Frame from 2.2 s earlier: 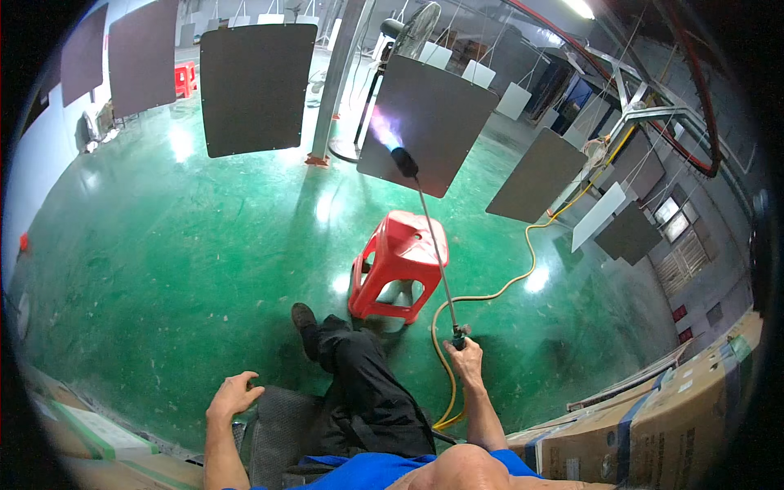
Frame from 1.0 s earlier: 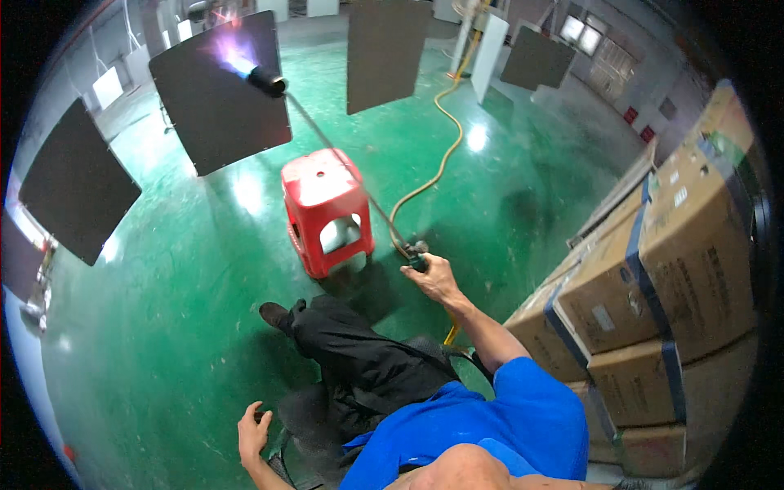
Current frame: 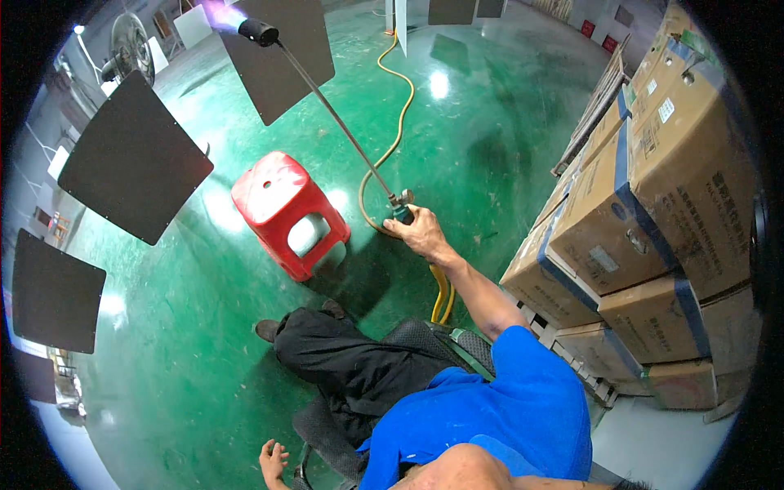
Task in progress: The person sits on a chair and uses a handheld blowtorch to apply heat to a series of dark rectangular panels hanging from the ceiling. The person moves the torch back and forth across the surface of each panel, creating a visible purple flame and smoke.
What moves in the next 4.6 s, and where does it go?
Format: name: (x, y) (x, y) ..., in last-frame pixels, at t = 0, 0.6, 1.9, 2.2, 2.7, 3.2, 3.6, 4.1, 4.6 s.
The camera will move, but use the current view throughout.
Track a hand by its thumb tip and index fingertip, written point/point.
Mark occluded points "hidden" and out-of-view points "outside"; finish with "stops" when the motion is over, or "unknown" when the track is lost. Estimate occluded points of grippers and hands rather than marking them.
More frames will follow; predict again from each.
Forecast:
long gas blowtorch with yellow hose: (341, 125) (342, 178) (376, 176) (368, 139) (321, 130) (323, 118) (344, 121) (327, 158) (294, 163)
right hand: (385, 222)/(399, 221) (401, 262)/(414, 260) (411, 249)/(426, 256) (406, 221)/(422, 230) (379, 219)/(394, 223) (379, 207)/(394, 211) (394, 210)/(408, 217) (388, 240)/(401, 243) (378, 246)/(392, 246)

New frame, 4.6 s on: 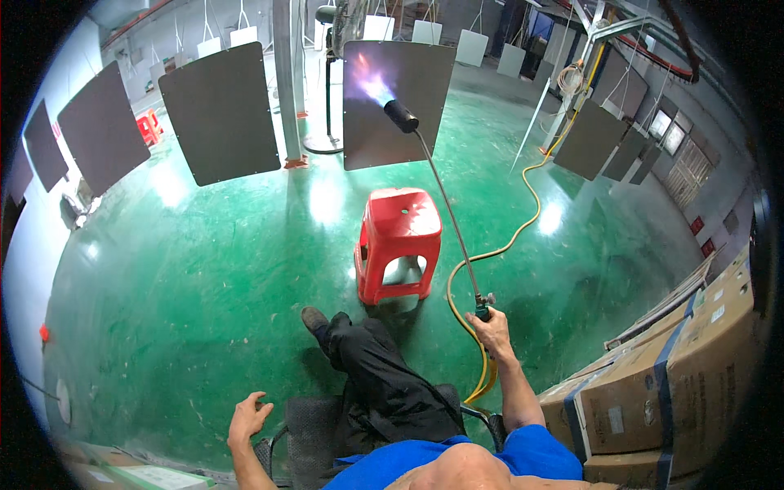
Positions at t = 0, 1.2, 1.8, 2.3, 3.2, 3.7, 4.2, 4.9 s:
long gas blowtorch with yellow hose: (450, 212) (418, 257) (445, 225) (430, 201) (452, 230) (400, 253) (364, 219) (461, 200)
left hand: (271, 407)/(260, 394) (271, 407)/(260, 394) (272, 407)/(263, 395) (274, 405)/(264, 392) (275, 405)/(265, 393) (278, 405)/(268, 393) (278, 403)/(268, 392) (307, 370)/(299, 354)
right hand: (468, 315)/(476, 322) (448, 343)/(460, 344) (465, 325)/(475, 328) (456, 305)/(468, 311) (474, 333)/(484, 336) (446, 335)/(457, 332) (409, 300)/(420, 298) (476, 313)/(488, 323)

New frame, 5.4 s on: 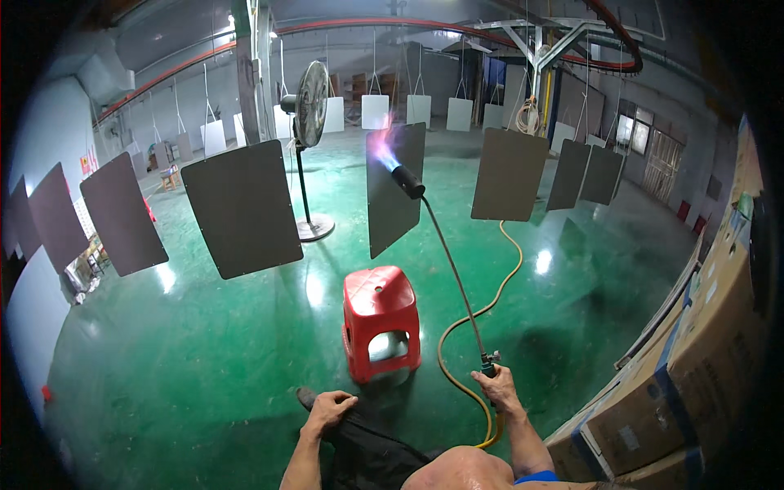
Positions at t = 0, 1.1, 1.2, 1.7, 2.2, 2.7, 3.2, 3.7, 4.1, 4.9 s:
long gas blowtorch with yellow hose: (456, 272) (458, 325) (460, 322) (463, 281) (436, 274) (443, 266) (444, 292) (404, 312) (413, 293) (413, 267)
left hand: (354, 400)/(350, 399) (349, 402)/(346, 400) (349, 401)/(346, 399) (350, 400)/(346, 398) (351, 401)/(346, 398) (351, 400)/(346, 397) (350, 401)/(346, 397) (352, 401)/(346, 397) (350, 401)/(345, 397) (334, 428)/(317, 403)
right hand: (474, 373)/(484, 379) (472, 392)/(482, 400) (471, 387)/(480, 396) (471, 354)/(482, 364) (462, 372)/(472, 376) (465, 353)/(475, 356) (463, 369)/(474, 372) (447, 394)/(460, 395) (439, 372)/(448, 373) (438, 350)/(447, 355)

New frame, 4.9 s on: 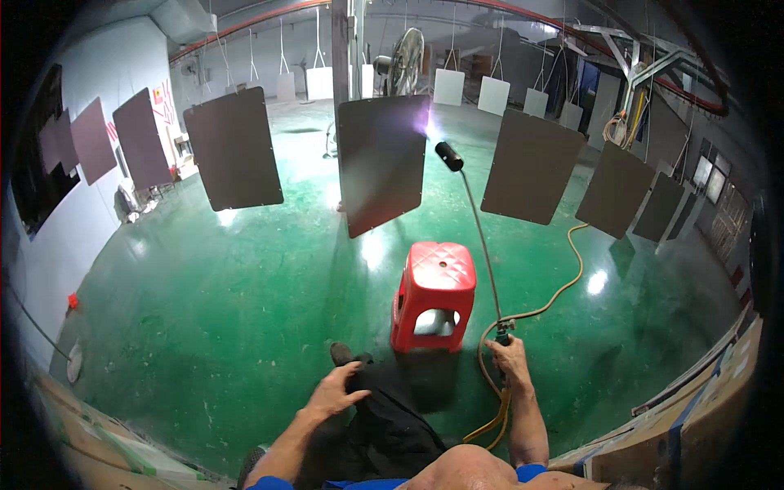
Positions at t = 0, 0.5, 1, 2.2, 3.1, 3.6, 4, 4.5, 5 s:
long gas blowtorch with yellow hose: (486, 251) (456, 310) (431, 265) (435, 302) (517, 259) (488, 311) (496, 320) (516, 312) (539, 270)
left hand: (364, 391)/(355, 362) (275, 432)/(263, 414) (285, 435)/(274, 418) (282, 432)/(272, 417) (293, 429)/(283, 412) (286, 428)/(277, 414) stops
right hand: (488, 341)/(495, 348) (473, 389)/(483, 391) (457, 368)/(466, 369) (460, 380)/(470, 382) (511, 354)/(517, 360) (493, 393)/(501, 397) (496, 394)/(504, 399) (506, 385)/(511, 395) (522, 355)/(527, 363)

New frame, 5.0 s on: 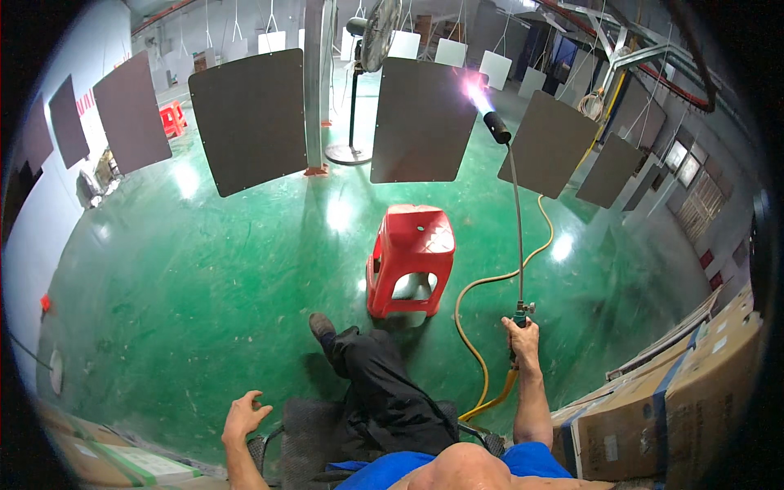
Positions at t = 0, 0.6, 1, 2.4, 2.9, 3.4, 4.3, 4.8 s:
long gas blowtorch with yellow hose: (519, 233) (468, 225) (508, 224) (453, 240) (467, 223) (407, 226) (414, 259) (435, 217)
left hand: (270, 410)/(257, 394) (271, 411)/(257, 394) (272, 410)/(259, 394) (274, 411)/(261, 395) (291, 413)/(280, 396) (298, 406)/(288, 389) (291, 409)/(281, 394) (288, 411)/(277, 396)
right hand: (504, 319)/(510, 327) (478, 332)/(486, 336) (500, 321)/(506, 327) (465, 337)/(473, 338) (472, 328)/(480, 334) (444, 327)/(456, 325) (446, 345)/(458, 344) (455, 324)/(466, 327)

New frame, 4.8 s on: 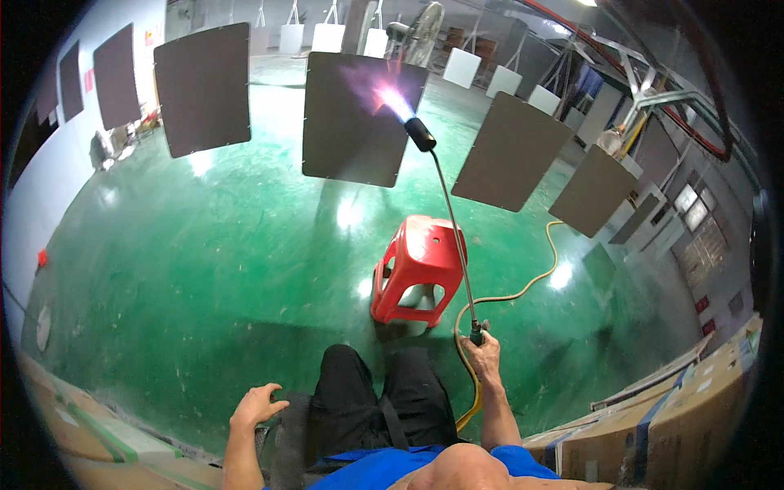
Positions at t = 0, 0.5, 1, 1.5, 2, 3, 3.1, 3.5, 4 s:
long gas blowtorch with yellow hose: (457, 233) (525, 245) (496, 271) (488, 296) (515, 291) (495, 239) (501, 242) (529, 259) (493, 287)
right hand: (463, 339)/(472, 342) (497, 338)/(502, 344) (485, 358)/(491, 363) (479, 371)/(485, 377) (494, 368)/(499, 378) (489, 342)/(494, 348) (492, 343)/(498, 349) (504, 349)/(508, 356) (485, 370)/(493, 374)

